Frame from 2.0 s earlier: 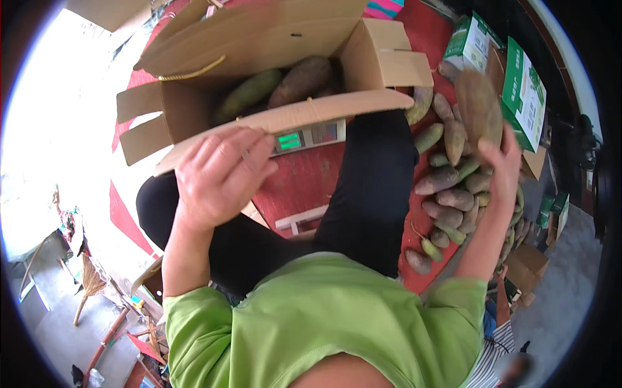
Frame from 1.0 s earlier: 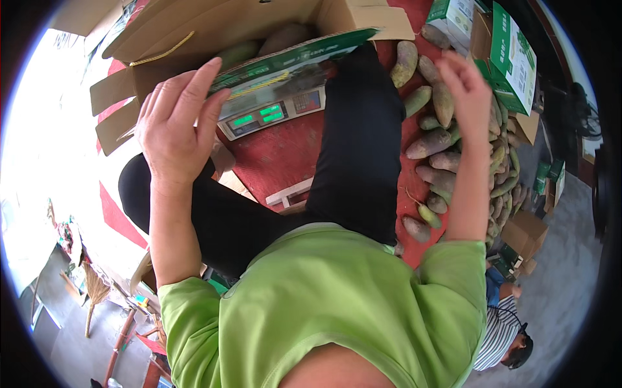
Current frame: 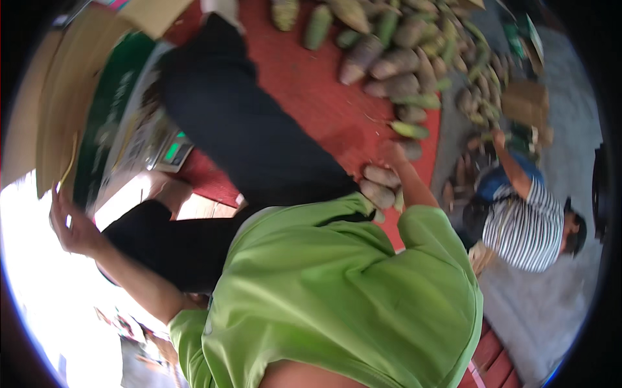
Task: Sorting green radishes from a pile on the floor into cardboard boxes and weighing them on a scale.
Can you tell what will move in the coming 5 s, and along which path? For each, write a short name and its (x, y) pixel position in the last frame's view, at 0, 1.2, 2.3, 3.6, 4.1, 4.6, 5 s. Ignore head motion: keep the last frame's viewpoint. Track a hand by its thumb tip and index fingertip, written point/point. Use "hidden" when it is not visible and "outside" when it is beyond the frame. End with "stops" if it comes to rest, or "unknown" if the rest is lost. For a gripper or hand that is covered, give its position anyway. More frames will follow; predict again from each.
tapered brownish-green radish: hidden (334, 182) (283, 82) stops
plump purplish radish: (377, 193) (377, 193) (369, 194) (346, 95) stops
long purplish radish: (381, 176) (381, 176) (381, 176) (372, 160) (337, 115) (319, 153) (319, 153)
slim green radish: (399, 199) (399, 199) (399, 199) (399, 199) (414, 192) (405, 183) (391, 182)
left hand: (62, 194)/(55, 187) (51, 200)/(51, 192) (47, 209)/(47, 199) (53, 211)/(53, 201) (48, 220)/(45, 211) (42, 223)/(38, 211) (53, 214)/(47, 204)
right hand: (385, 156)/(380, 151) (330, 199)/(338, 178) (380, 192)/(377, 199) (382, 162)/(376, 165) (403, 168)/(410, 168) (396, 192)/(410, 185) (377, 190)/(389, 185)

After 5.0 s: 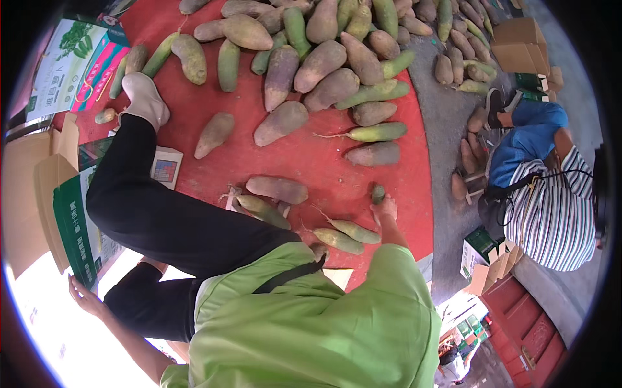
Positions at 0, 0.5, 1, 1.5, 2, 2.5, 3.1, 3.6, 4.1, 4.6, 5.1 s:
slim green radish: (378, 197) (328, 127) (328, 127) (328, 127) (328, 127) (328, 127) (328, 127) hidden hidden hidden hidden
green radish with thin root: (356, 231) (356, 231) (356, 231) (365, 228) (353, 191) (340, 149) stops
yellowish-green radish with thin root: (338, 241) (338, 241) (338, 241) (341, 243) (329, 187) (316, 116) stops
small brownish radish: (318, 252) (318, 252) (318, 252) (318, 252) (318, 252) (318, 252) (317, 240) (338, 141) (364, 134) stops
olive-green radish: (263, 210) (263, 210) (263, 210) (263, 210) (263, 210) (263, 210) (263, 210) (263, 210) (263, 210) (266, 213) (274, 179)
right hand: (371, 206)/(385, 197) (344, 192)/(352, 181) (316, 229)/(320, 220) (336, 217)/(333, 214) (354, 160)/(349, 158) (332, 225)/(336, 210) (318, 248)/(328, 228) (342, 158)/(347, 131) (256, 209)/(255, 189) (255, 209)/(255, 197) (273, 174)/(283, 159)

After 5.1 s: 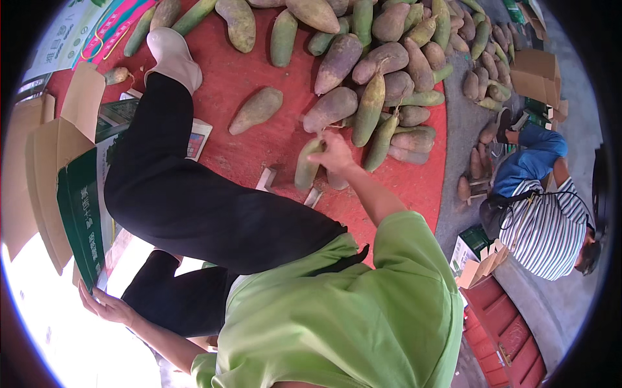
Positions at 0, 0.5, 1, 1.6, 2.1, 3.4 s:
tapered brownish-green radish: (256, 110) (256, 110) hidden hidden hidden (59, 229)
olive-green radish: (308, 163) (325, 148) (325, 148) hidden hidden hidden
left hand: (92, 289)/(81, 282) (93, 291)/(82, 284) (103, 289)/(92, 283) (107, 284)/(91, 280) (99, 292)/(88, 291) (115, 288)/(97, 282)
right hand: (312, 159)/(320, 144) (285, 121)/(281, 97) (258, 113)/(251, 107) (306, 91)/(312, 70) (292, 92)/(299, 75) (68, 228)/(44, 228)

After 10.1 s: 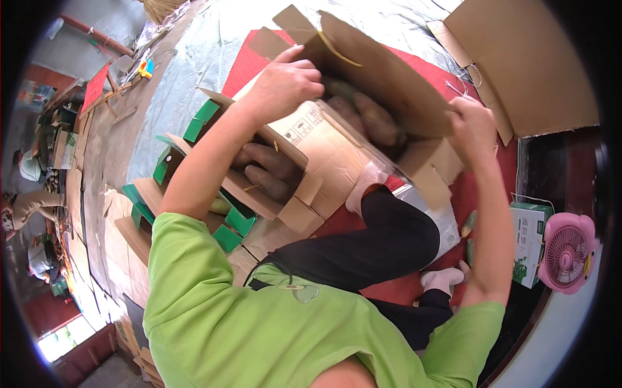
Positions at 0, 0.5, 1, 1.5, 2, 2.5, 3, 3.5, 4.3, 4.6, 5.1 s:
green printed cardboard box with brown flaps: (364, 112) (281, 114) (306, 113) stops
green printed cardboard box with green flaps: (459, 361) (459, 361) (459, 361) (459, 361) (459, 361) (459, 361) (459, 361) (459, 361) (451, 375) (457, 377) (506, 303)
left hand: (306, 91)/(310, 96) (228, 100)/(233, 96) (271, 122)/(277, 113) (336, 199)/(340, 197) (436, 228)/(444, 225) (429, 258)/(435, 257) (425, 234)/(430, 233) (418, 218)/(423, 217) (429, 234)/(434, 232) (437, 242)/(443, 240) (453, 236)/(476, 226)
right hand: (448, 111)/(456, 111) (342, 98)/(344, 99) (470, 182)/(469, 177) (452, 245)/(453, 240) (451, 246)/(455, 239) (491, 291)/(492, 285) (428, 350)/(429, 351) (429, 353)/(428, 359) (454, 376)/(454, 374) outside/(463, 387) (503, 364)/(503, 358)

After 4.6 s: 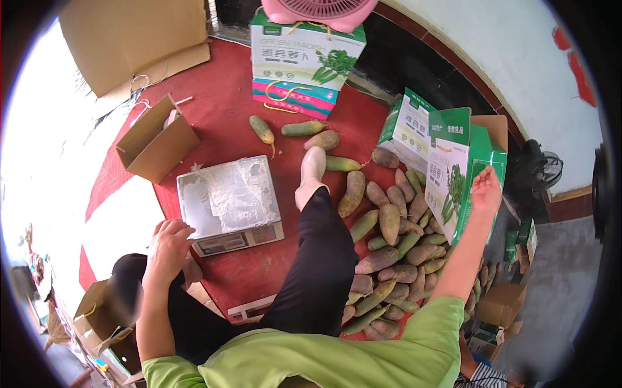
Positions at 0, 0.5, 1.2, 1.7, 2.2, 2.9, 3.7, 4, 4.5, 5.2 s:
green printed cardboard box with green flaps: (466, 175) (328, 114) (194, 191) (206, 194) stops
yellowish-green radish with thin root: (375, 297) (375, 297) (375, 297) (375, 297) (375, 297) (375, 297) (375, 297) (382, 294) (371, 240) hidden
left hand: (191, 243)/(192, 232) (168, 238)/(155, 210) (141, 243)/(138, 239) (150, 242)/(149, 238) (145, 241)/(145, 234) (131, 235)/(131, 227) (139, 232)/(139, 225) (143, 240)/(144, 233) (150, 242)/(150, 236) (150, 240)/(151, 232)
right hand: (492, 170)/(488, 167) (455, 126)/(441, 125) (285, 157)/(277, 162) (294, 165)/(289, 171) (302, 146)/(300, 150) (309, 281)/(308, 281) (364, 282)/(358, 285) (366, 272)/(357, 278) (400, 230)/(391, 249) (129, 195)/(141, 195)

